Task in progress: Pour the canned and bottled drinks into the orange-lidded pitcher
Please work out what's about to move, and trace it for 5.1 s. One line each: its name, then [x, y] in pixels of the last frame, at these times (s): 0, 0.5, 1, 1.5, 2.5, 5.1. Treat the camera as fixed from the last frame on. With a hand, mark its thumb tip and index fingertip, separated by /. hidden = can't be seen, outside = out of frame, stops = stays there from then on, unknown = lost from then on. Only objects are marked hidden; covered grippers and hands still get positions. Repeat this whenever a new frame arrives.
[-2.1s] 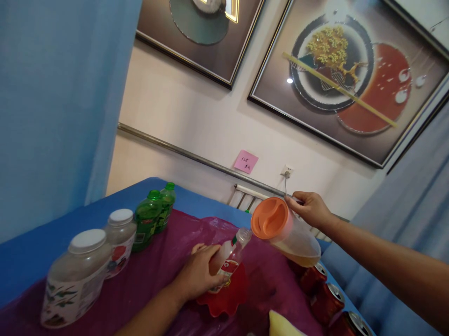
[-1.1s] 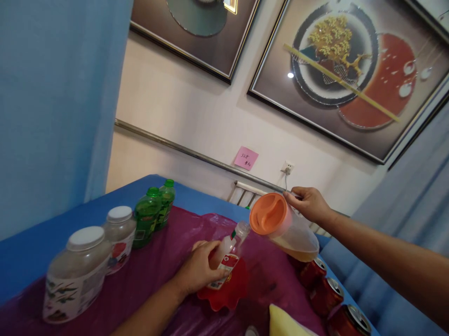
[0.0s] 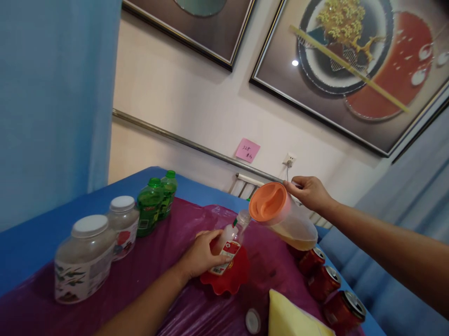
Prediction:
clear pitcher with orange lid: [284, 217] [286, 217] [286, 217] [286, 218] [285, 218] [294, 236]
right hand: [283, 183]/[302, 192] [283, 183]/[303, 191] [284, 183]/[304, 192] [284, 183]/[304, 193] [285, 183]/[304, 193] [304, 228]/[297, 239]

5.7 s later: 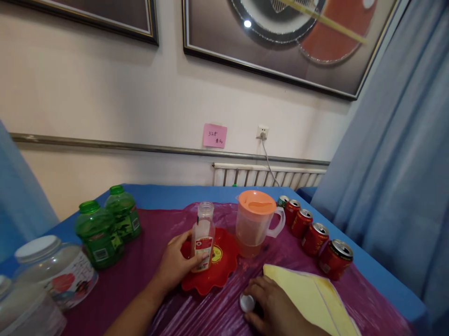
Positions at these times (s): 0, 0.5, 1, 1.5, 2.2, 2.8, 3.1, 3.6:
small clear bottle with red label: [203, 239] [205, 245] [209, 247] stops
white bottle cap: [247, 301] [236, 209] [221, 218] [221, 220] [220, 222] [218, 222] [222, 225] [218, 220]
left hand: [204, 252]/[199, 232] [206, 260]/[198, 234] [207, 268]/[203, 239] [207, 268]/[202, 240] [208, 270]/[203, 240] [205, 270]/[201, 239] [206, 270]/[202, 240] [207, 262]/[204, 237]
right hand: [252, 322]/[243, 305] [232, 216]/[236, 203] [219, 223]/[226, 219] [215, 227]/[218, 214] [215, 231]/[224, 208] [228, 223]/[223, 207] [217, 228]/[224, 210] [219, 226]/[220, 216]

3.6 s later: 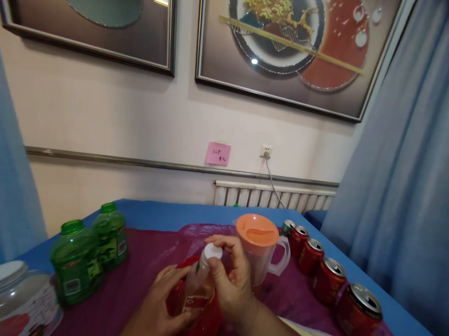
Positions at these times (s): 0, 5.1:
small clear bottle with red label: [200, 287] [286, 231]
white bottle cap: [213, 252] [290, 210]
left hand: [197, 307]/[197, 271] outside
right hand: [213, 261]/[215, 248] outside

